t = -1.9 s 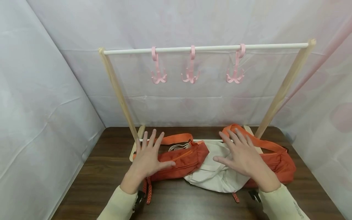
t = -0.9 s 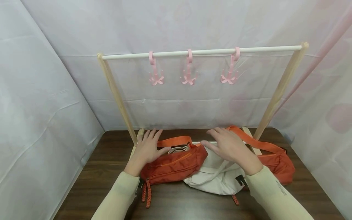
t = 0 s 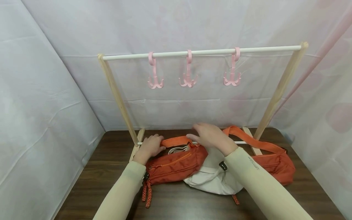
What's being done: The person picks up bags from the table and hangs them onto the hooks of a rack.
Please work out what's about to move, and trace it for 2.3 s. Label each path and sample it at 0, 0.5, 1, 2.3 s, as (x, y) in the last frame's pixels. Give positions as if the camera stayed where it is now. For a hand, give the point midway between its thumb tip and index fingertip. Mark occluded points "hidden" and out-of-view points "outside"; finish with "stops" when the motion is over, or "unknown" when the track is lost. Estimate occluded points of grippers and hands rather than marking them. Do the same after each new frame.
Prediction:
left hand: (164, 145) (162, 146) (160, 142) (156, 127)
right hand: (189, 133) (185, 132) (181, 129) (169, 124)

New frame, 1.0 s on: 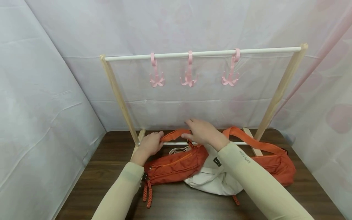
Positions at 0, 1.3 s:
left hand: (161, 142) (157, 128)
right hand: (182, 129) (170, 124)

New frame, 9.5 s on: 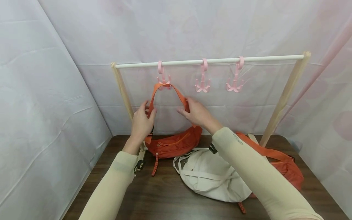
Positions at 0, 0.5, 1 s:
right hand: (180, 107) (183, 106) (187, 111)

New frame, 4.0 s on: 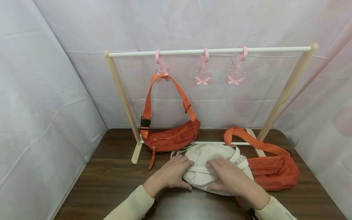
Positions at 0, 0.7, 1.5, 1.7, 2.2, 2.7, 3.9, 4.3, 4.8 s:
cream shoulder bag: (215, 168) (215, 168) (215, 168) (214, 169) (215, 174) (215, 178) (209, 187) (208, 187) (200, 181)
left hand: (193, 178) (192, 182) (191, 184) (192, 180) (194, 172) (194, 155) (185, 131) (183, 124) (181, 111)
right hand: (207, 177) (207, 182) (212, 185) (217, 181) (220, 170) (215, 155) (210, 133) (207, 123) (206, 111)

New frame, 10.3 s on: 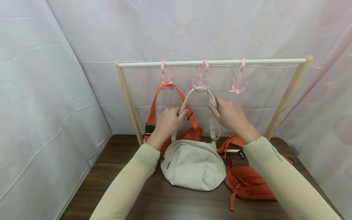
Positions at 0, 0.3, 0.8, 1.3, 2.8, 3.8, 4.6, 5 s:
left hand: (183, 115) (183, 113) (182, 115) (179, 118) (187, 142) (197, 154) (216, 163) (216, 163)
right hand: (210, 103) (211, 106) (213, 112) (216, 115) (231, 134) (244, 137) (244, 139) (244, 142)

